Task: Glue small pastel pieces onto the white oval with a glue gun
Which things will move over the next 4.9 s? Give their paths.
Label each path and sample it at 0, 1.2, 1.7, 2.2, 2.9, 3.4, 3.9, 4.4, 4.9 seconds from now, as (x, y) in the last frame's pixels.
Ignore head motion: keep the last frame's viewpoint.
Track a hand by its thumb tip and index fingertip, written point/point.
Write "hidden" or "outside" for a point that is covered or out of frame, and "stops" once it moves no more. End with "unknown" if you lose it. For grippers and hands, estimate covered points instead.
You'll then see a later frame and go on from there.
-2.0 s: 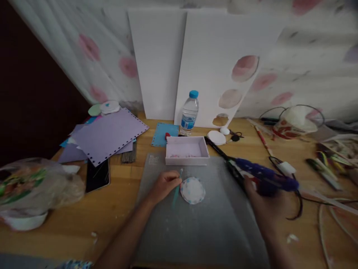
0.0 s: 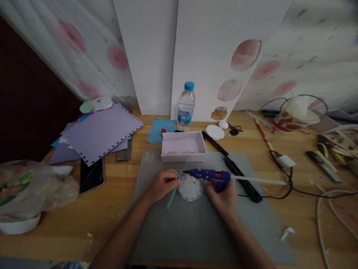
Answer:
blue hot glue gun: (214, 177) (242, 179) (282, 175) (280, 175) (276, 174) stops
teal tweezers: (174, 191) (173, 191) (173, 192) (176, 182) (181, 182) (224, 178) (214, 176) (205, 179) (203, 179)
white oval with pastel trim: (190, 188) (190, 188) (190, 188) (190, 188) (190, 188) (191, 187) (187, 181) stops
tiny pastel piece: (182, 172) (181, 171) (181, 172) (175, 170) hidden hidden (192, 180) (186, 186) (186, 186)
left hand: (180, 182)/(176, 190) (180, 181)/(175, 190) (180, 182)/(175, 190) (178, 181)/(178, 191) (181, 182)/(175, 190) (188, 190)/(184, 173) (189, 189)/(185, 169) (190, 193)/(187, 168) (188, 189)/(187, 169)
right hand: (208, 182)/(217, 175) (224, 177)/(237, 177) (272, 180)/(282, 178) unknown

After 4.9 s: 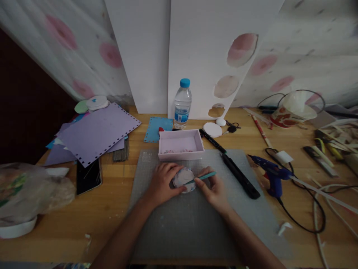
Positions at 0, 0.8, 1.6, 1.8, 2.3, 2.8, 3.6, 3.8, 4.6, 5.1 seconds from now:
teal tweezers: (200, 178) (201, 178) (201, 177) (201, 177) (201, 178) (201, 178) (219, 171) (220, 169) (216, 165) (216, 169)
left hand: (185, 188)/(184, 168) (182, 182)/(184, 168) (181, 182)/(184, 168) (182, 182)/(184, 168) (182, 182)/(184, 168) (182, 182)/(184, 168) (174, 172)/(170, 153) (170, 167)/(169, 154) (170, 170)/(170, 166) (170, 169)/(170, 166)
right hand: (196, 178)/(199, 180) (196, 177)/(199, 180) (196, 177)/(200, 180) (196, 177)/(199, 179) (196, 178)/(199, 180) (196, 178)/(199, 180) (218, 168)/(219, 171) (221, 166)/(221, 168) (217, 163)/(218, 168) (211, 167)/(216, 168)

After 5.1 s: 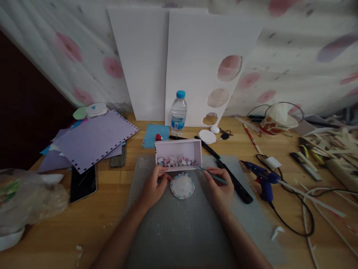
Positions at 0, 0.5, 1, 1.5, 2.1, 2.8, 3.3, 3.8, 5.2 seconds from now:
teal tweezers: (211, 174) (203, 167) (203, 166) (202, 168) (201, 168) (210, 167) (209, 169) (194, 177) (198, 176)
left hand: (167, 175)/(167, 171) (167, 175)/(167, 171) (172, 181)/(168, 172) (170, 179)/(168, 172) (169, 179)/(168, 172) (169, 179)/(168, 170) (169, 176)/(169, 163) (171, 177)/(173, 176) (173, 178)/(175, 178)
right hand: (207, 172)/(211, 173) (197, 165)/(203, 166) (197, 165)/(200, 167) (197, 167)/(201, 170) (195, 165)/(196, 168) (203, 165)/(211, 169) (202, 167)/(211, 171) (190, 176)/(198, 178) (193, 175)/(201, 177)

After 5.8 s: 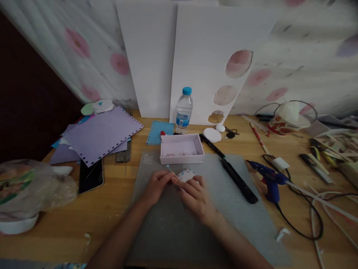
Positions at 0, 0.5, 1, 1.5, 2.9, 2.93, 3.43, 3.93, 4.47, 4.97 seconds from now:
blue hot glue gun: (270, 176) (270, 176) (287, 172) (214, 174) (210, 176) (210, 176) (210, 176) (211, 176) (215, 177) (247, 179)
teal tweezers: (176, 176) (166, 188) (168, 189) (172, 194) (173, 196) stops
tiny pastel piece: (168, 167) (167, 165) (169, 166) (176, 171) (178, 174) stops
left hand: (174, 174)/(175, 183) (170, 173)/(169, 184) (171, 174)/(170, 185) (176, 181)/(174, 192) (177, 185)/(176, 194) stops
right hand: (179, 193)/(174, 198) (289, 199)/(317, 196) (264, 177)/(280, 188) (208, 179)/(212, 174) (207, 181)/(209, 178) (207, 181)/(209, 178) (207, 181)/(210, 178) (208, 182)/(211, 181) (208, 181)/(214, 178) unknown

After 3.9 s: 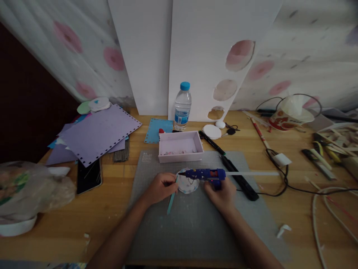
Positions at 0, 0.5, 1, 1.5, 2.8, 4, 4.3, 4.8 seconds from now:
blue hot glue gun: (210, 175) (215, 176) (247, 177) (279, 179) stops
teal tweezers: (172, 196) (171, 195) (172, 196) (172, 195) (226, 186) (216, 186) (210, 187) (207, 188)
white oval with pastel trim: (187, 182) (187, 182) (187, 182) (187, 182) (189, 180) (180, 183) stops
tiny pastel piece: (177, 173) (177, 173) (176, 174) (174, 172) (202, 172) (197, 178) (192, 181) (189, 180)
left hand: (177, 185)/(175, 195) (176, 185)/(175, 195) (175, 185)/(173, 194) (175, 183)/(174, 192) (182, 186)/(189, 167) (184, 194)/(187, 169) (181, 192)/(186, 171) (182, 193)/(183, 173)

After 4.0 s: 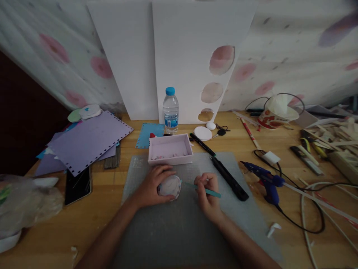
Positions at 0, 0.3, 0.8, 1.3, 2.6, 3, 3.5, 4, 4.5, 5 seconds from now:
teal tweezers: (203, 190) (197, 191) (195, 192) (194, 195) (195, 190) (196, 190) (211, 178) (214, 174) (191, 168) (176, 164)
pale pink box of pastel pieces: (171, 149) (171, 149) (171, 149) (171, 149) (171, 149) (171, 149) (170, 150) (173, 156) stops
tiny pastel piece: (185, 182) (180, 185) (178, 185) (177, 187) (177, 185) (178, 185) hidden hidden hidden hidden
left hand: (174, 199)/(176, 173) (171, 197)/(176, 176) (172, 198)/(173, 178) (172, 198)/(173, 178) (172, 199)/(173, 178) (172, 199)/(173, 178) (171, 192)/(163, 159) (168, 191)/(164, 172) stops
right hand: (200, 182)/(200, 183) (195, 183)/(195, 185) (193, 185)/(192, 186) (191, 187)/(191, 188) (194, 184)/(193, 186) (194, 184)/(194, 185) (206, 170)/(210, 173) (210, 170)/(211, 173) (183, 170)/(180, 169) (175, 164)/(171, 166)

